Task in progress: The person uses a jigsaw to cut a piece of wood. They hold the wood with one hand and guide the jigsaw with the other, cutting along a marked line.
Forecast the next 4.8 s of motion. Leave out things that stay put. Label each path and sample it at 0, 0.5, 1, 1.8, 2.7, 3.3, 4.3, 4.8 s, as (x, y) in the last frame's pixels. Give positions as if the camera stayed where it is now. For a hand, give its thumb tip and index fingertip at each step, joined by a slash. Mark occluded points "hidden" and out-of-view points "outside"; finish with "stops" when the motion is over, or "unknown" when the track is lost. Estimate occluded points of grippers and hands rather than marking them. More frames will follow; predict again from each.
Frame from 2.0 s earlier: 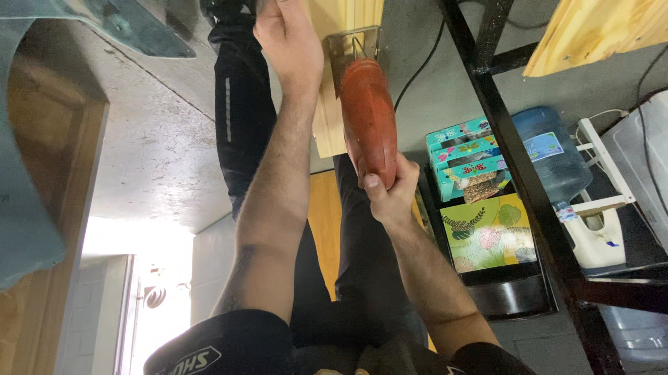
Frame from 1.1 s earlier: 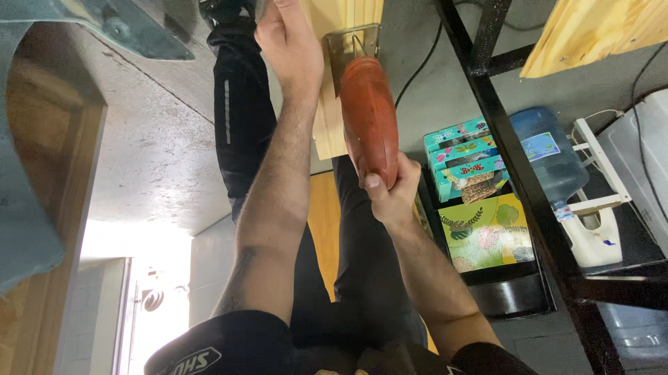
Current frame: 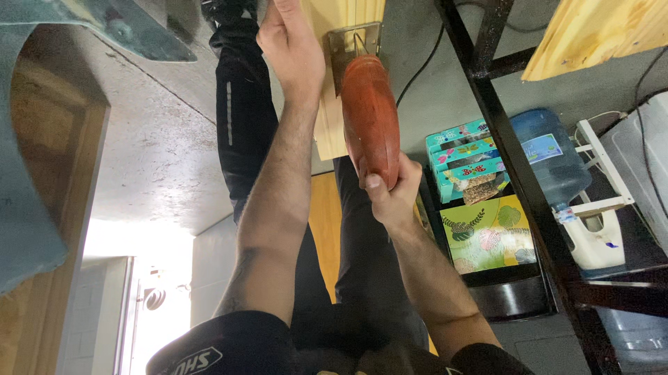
orange jigsaw: (367, 107) (367, 106) (367, 103) (367, 100) (367, 94) (365, 89) (364, 82) (363, 78)
right hand: (372, 181)/(375, 182) (371, 180)/(368, 178) (372, 179)/(374, 181) (372, 178)/(379, 180) (370, 174)/(379, 174) (368, 168)/(372, 172) (366, 165)/(375, 172) (365, 162)/(371, 170)

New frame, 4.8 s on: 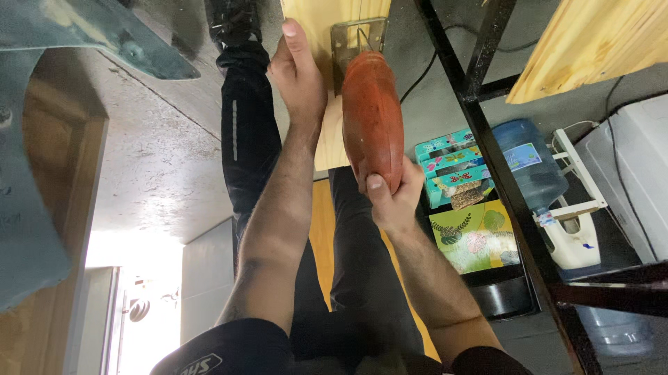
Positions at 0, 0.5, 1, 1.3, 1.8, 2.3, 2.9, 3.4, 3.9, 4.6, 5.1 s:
orange jigsaw: (371, 107) (370, 105) (368, 102) (368, 100) (367, 98) (367, 93) (367, 88) (367, 83) (368, 79) (369, 72) (368, 67)
right hand: (374, 182)/(376, 187) (374, 181)/(383, 187) (373, 180)/(377, 184) (371, 176)/(370, 181) (368, 174)/(367, 181) (367, 170)/(368, 178) (367, 170)/(366, 176) (368, 166)/(365, 172) (370, 163)/(367, 166) (369, 160)/(365, 164) (369, 151)/(368, 161)

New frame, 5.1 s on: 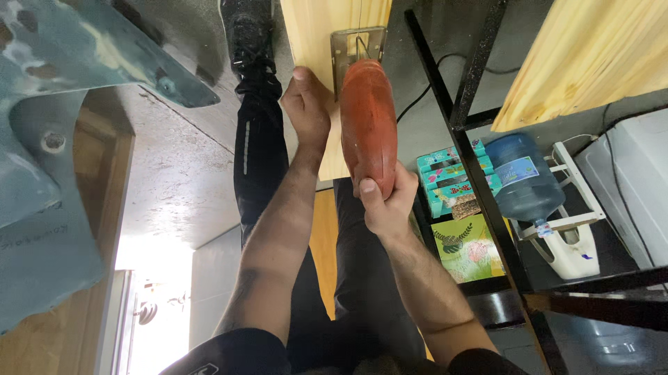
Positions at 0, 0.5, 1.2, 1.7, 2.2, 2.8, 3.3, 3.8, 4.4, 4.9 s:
orange jigsaw: (366, 115) (367, 110) (368, 106) (369, 103) (368, 99) (369, 96) (369, 92) (369, 88) (371, 83) (370, 77)
right hand: (367, 183)/(366, 187) (367, 183)/(369, 185) (365, 176)/(361, 182) (366, 173)/(361, 181) (366, 173)/(362, 181) (364, 169)/(362, 178) (367, 166)/(360, 178) (366, 164)/(360, 175) (361, 161)/(359, 173) (363, 157)/(357, 169)

